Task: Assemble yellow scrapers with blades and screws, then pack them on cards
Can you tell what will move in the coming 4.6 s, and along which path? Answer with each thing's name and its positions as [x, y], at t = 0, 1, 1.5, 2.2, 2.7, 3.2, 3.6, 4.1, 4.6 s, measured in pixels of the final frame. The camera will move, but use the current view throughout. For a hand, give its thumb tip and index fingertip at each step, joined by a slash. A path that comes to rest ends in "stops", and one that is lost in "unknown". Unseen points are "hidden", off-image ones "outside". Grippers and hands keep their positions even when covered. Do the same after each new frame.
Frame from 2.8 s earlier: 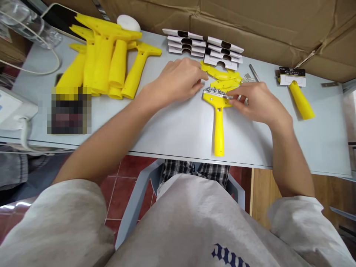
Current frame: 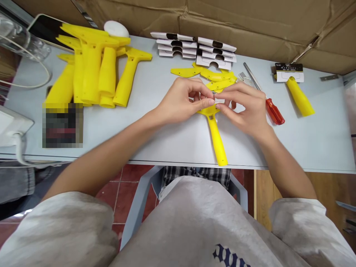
left hand: [221, 103]/[210, 103] [205, 114]/[208, 104] [202, 113]/[206, 108] [201, 112]/[206, 109] [201, 112]/[206, 109] [201, 112]/[206, 109] stops
right hand: [216, 102]/[209, 97] [222, 104]/[218, 105] [222, 108]/[216, 108] [227, 109]/[217, 110] [227, 109]/[217, 109] [226, 109]/[217, 110] [227, 109]/[217, 110] [227, 108]/[218, 108] [230, 103]/[219, 102]

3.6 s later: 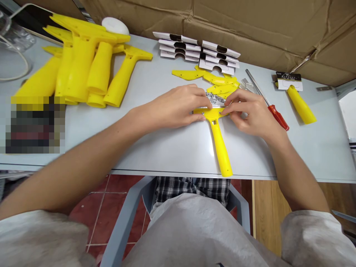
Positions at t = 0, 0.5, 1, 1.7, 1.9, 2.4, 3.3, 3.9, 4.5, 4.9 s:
yellow scraper with blade: [216, 133] [216, 132] [214, 130] [209, 133] [209, 133] [209, 133] [209, 133] [209, 133] [212, 138] [200, 135]
left hand: [203, 116]/[208, 113] [203, 116]/[208, 113] [203, 113]/[207, 109] [195, 96]/[193, 87] [185, 81]/[186, 75] [190, 89]/[191, 84] [182, 119]/[180, 100] [184, 119]/[181, 99] [222, 123]/[212, 107] [206, 127]/[206, 114]
right hand: [231, 114]/[220, 115] [231, 113]/[220, 113] [234, 108]/[222, 107] [234, 107]/[229, 106] [233, 107]/[228, 107] [231, 105]/[225, 106] [228, 110]/[223, 107] [229, 116]/[226, 102] [229, 116]/[221, 107] [228, 116]/[221, 111]

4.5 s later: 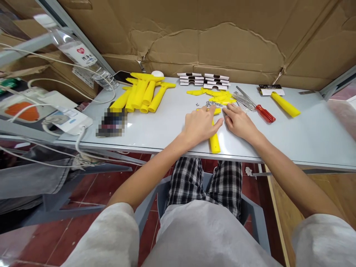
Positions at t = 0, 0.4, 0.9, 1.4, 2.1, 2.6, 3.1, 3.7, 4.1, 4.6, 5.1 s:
yellow scraper with blade: [214, 130] [205, 129] [208, 117] [210, 117] [198, 119] [201, 108] [199, 119] [199, 122] stops
left hand: [219, 118]/[212, 109] [208, 123]/[209, 116] [207, 123]/[212, 116] [207, 122]/[213, 116] [208, 109]/[212, 99] [205, 102]/[205, 92] [204, 111]/[204, 104] [203, 115]/[204, 109] [204, 115]/[204, 110] [206, 115]/[206, 109] [211, 115]/[207, 110]
right hand: [226, 116]/[221, 112] [226, 116]/[221, 115] [226, 116]/[222, 115] [226, 116]/[222, 114] [226, 117]/[222, 114] [231, 100]/[227, 100] [228, 107]/[224, 108] [227, 109]/[224, 111] [227, 109]/[224, 111] [217, 105]/[215, 106] [212, 107]/[209, 107]

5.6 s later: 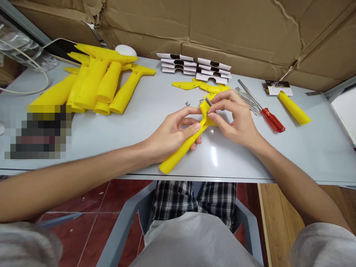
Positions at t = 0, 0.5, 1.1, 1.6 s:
left hand: [207, 125]/[204, 115] [207, 125]/[204, 116] [209, 125]/[204, 116] [197, 116]/[196, 109]
right hand: [209, 115]/[207, 113] [209, 116]/[207, 113] [210, 114]/[208, 110] [245, 97]/[254, 93]

